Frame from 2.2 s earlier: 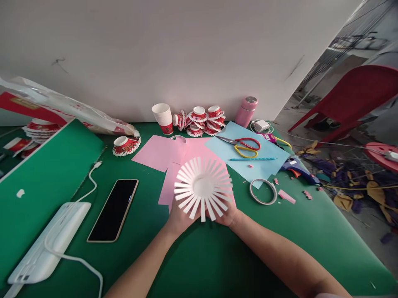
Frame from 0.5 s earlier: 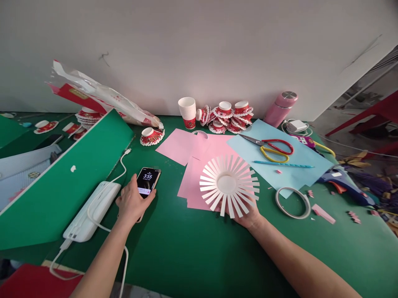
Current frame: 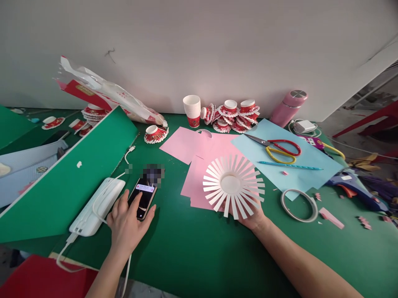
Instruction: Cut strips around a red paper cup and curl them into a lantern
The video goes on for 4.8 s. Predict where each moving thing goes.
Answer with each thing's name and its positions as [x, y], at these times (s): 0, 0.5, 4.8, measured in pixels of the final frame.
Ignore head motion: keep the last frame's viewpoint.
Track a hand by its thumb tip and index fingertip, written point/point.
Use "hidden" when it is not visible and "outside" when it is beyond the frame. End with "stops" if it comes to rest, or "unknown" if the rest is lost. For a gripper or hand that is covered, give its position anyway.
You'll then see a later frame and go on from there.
left hand: [150, 205]/[141, 195] [160, 193]/[151, 181] [174, 201]/[178, 197]

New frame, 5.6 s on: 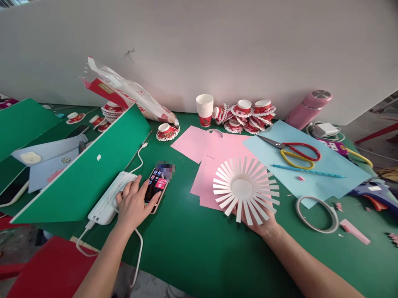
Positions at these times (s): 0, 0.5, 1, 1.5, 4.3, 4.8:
left hand: [156, 192]/[149, 181] [152, 197]/[144, 186] [154, 202]/[148, 189] [156, 208]/[150, 195] [166, 192]/[161, 180] [166, 187]/[160, 174]
right hand: [249, 190]/[236, 181] [248, 192]/[240, 185] [249, 192]/[245, 191] [249, 192]/[240, 186] unknown

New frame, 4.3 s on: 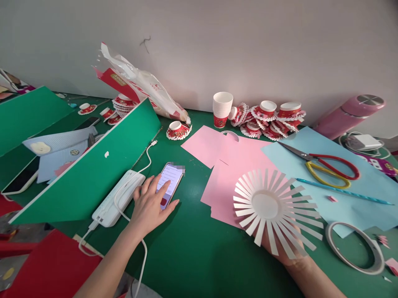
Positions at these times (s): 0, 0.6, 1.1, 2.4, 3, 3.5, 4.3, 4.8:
red paper cup cut into strips: hidden hidden [269, 207] [270, 210] [270, 209] [276, 205] [233, 193] [247, 199]
left hand: [175, 198]/[170, 183] [175, 192]/[168, 176] [172, 198]/[166, 182] [173, 203]/[167, 185] [177, 209]/[173, 190] [268, 237]/[263, 209] [236, 205]/[234, 207] unknown

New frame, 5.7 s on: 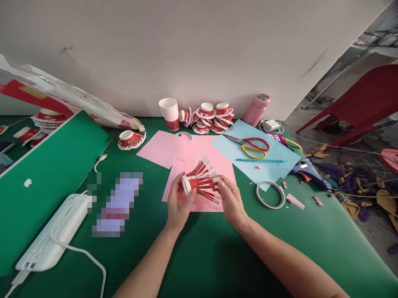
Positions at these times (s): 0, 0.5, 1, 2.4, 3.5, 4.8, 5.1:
red paper cup cut into strips: [200, 182] [196, 195] [209, 171] [202, 177] [205, 171] stops
left hand: [194, 188]/[185, 173] [193, 188]/[192, 175] [174, 180]/[185, 177] [186, 213]/[201, 193] [129, 240]/[116, 227] [127, 233]/[116, 219] [126, 234]/[113, 220]
right hand: [218, 179]/[210, 183] [212, 193]/[205, 180] [225, 168]/[220, 164] [218, 174]/[214, 169] [211, 171]/[209, 171] stops

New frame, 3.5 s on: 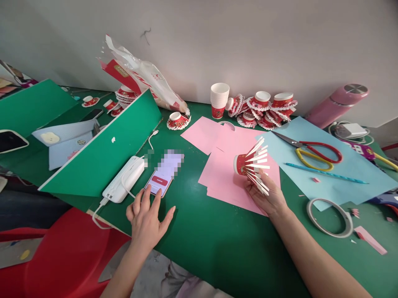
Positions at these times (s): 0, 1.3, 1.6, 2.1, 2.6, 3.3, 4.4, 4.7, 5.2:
red paper cup cut into strips: [249, 166] [250, 165] [250, 166] [254, 169] [247, 158] [223, 169] [240, 170] [241, 169] [238, 171]
left hand: [170, 205]/[161, 191] [170, 199]/[162, 184] [169, 199]/[160, 184] [210, 204]/[215, 192] [266, 207]/[253, 172] [218, 167]/[224, 162] [218, 198]/[223, 191] [170, 181]/[165, 171] [170, 180]/[161, 170]
right hand: [257, 168]/[254, 167] [257, 168]/[253, 165] [257, 168]/[254, 166] [266, 164]/[257, 160] [267, 167]/[267, 153] [237, 191]/[238, 185] [256, 174]/[253, 167] [253, 176]/[249, 169] [249, 180]/[246, 172]

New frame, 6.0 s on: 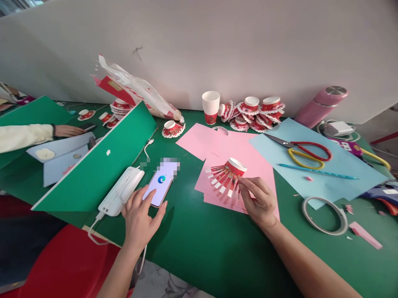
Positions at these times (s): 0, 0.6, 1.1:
red paper cup cut into strips: [231, 176] [225, 181] [221, 182]
left hand: [163, 202]/[159, 192] [220, 184]/[226, 177] [220, 183]/[221, 177]
right hand: [241, 185]/[235, 177] [235, 194]/[229, 185] [233, 195]/[231, 189]

